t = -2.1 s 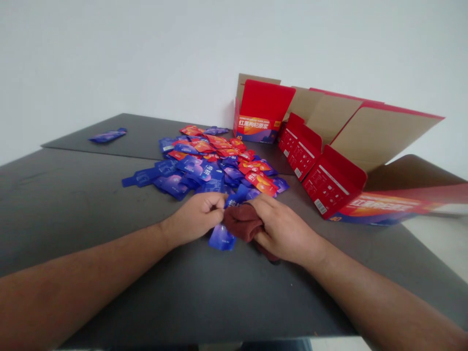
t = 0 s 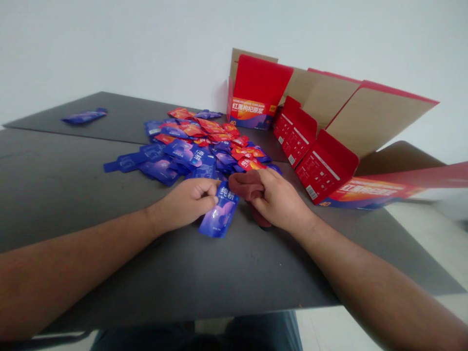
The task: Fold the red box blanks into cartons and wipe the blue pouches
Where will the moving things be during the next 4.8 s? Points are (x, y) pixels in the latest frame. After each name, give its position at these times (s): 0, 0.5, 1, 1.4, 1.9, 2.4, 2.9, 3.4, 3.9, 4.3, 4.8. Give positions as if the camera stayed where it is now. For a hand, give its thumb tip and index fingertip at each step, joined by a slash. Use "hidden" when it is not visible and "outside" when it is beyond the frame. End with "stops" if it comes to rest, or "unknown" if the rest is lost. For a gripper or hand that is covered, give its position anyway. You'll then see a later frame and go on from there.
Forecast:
blue pouch: (222, 209) (218, 218) (221, 209) (219, 217) (220, 209) (217, 219) (220, 210) (220, 213) (220, 215) (219, 218) (220, 212)
reddish-brown cloth: (248, 188) (238, 203) (247, 190) (239, 202) (246, 190) (237, 205) (246, 191) (241, 197) (240, 200) (239, 201) (243, 195)

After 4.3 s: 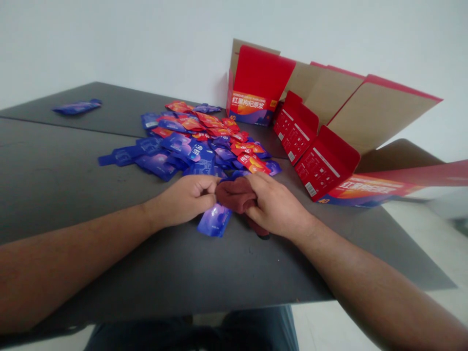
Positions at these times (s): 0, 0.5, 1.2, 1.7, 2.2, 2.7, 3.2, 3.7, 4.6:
blue pouch: (217, 214) (219, 207) (216, 215) (219, 204) (218, 208) (218, 211) (219, 203) (218, 210) (217, 192)
reddish-brown cloth: (238, 197) (242, 191) (236, 200) (244, 187) (240, 193) (238, 197) (244, 187) (238, 196) (237, 197)
left hand: (216, 198)/(206, 203) (215, 197)/(206, 201) (216, 198)/(206, 202) (215, 196)/(205, 202) (216, 198)/(206, 202) (217, 197)/(206, 202) (217, 196)/(205, 201) (217, 197)/(205, 202) (217, 184)/(210, 190)

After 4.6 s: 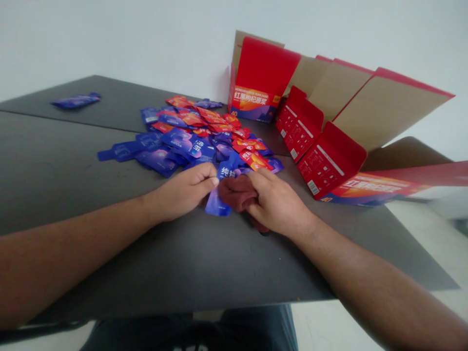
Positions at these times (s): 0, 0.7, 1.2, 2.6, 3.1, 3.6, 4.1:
blue pouch: (219, 189) (222, 182) (221, 181) (226, 182) (221, 189) (226, 183) (224, 194)
reddish-brown cloth: (239, 194) (234, 208) (239, 199) (231, 209) (243, 189) (231, 211) (247, 183)
right hand: (247, 201)/(241, 193) (246, 207)/(239, 200) (249, 205)/(240, 196) (246, 205)/(238, 196) (250, 198)/(244, 191) (247, 205)/(238, 197) (254, 194)/(249, 185)

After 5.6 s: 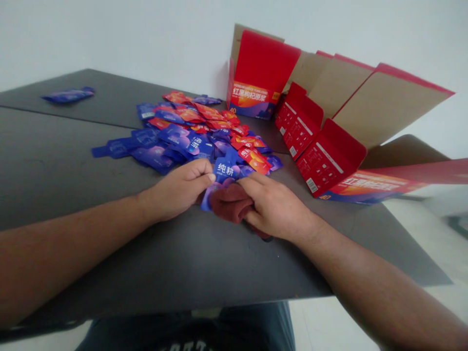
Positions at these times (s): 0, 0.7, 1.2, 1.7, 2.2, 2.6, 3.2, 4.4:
blue pouch: hidden (220, 192) (219, 199) (220, 198) (223, 182) (222, 180) (221, 198) (223, 181)
reddish-brown cloth: (233, 203) (244, 183) (240, 188) (235, 199) (229, 210) (233, 205) (242, 185) (230, 204)
right hand: (242, 209)/(234, 199) (251, 194)/(246, 187) (251, 192)/(244, 183) unknown

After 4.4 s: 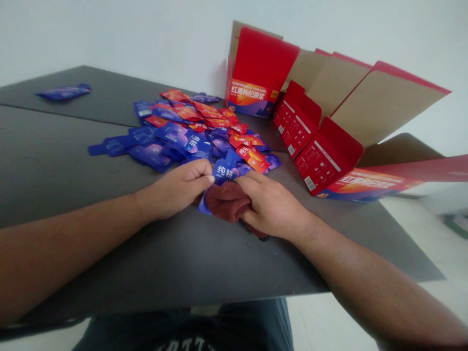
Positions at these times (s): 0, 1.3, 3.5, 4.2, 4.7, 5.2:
blue pouch: (221, 179) (214, 201) (216, 200) (220, 182) (216, 180) (222, 183)
reddish-brown cloth: (228, 202) (234, 193) (237, 188) (219, 225) (235, 193) (225, 213)
right hand: (239, 208)/(230, 198) (247, 198)/(239, 190) (248, 195)/(238, 184) (235, 216)/(226, 209) (245, 205)/(236, 195) (242, 208)/(233, 199)

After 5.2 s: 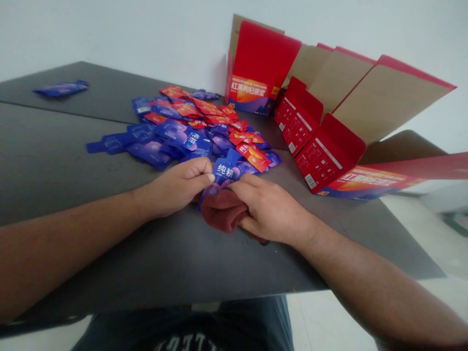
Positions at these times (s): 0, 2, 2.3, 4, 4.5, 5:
blue pouch: (222, 180) (218, 194) (222, 179) hidden (216, 186) (220, 196)
reddish-brown cloth: (224, 211) (241, 181) (227, 202) (272, 162) (271, 184) (263, 186)
right hand: (242, 205)/(233, 197) (249, 191)/(241, 181) (239, 205)/(233, 197) (265, 147)/(262, 142) (267, 172)/(249, 163) (254, 179)/(244, 172)

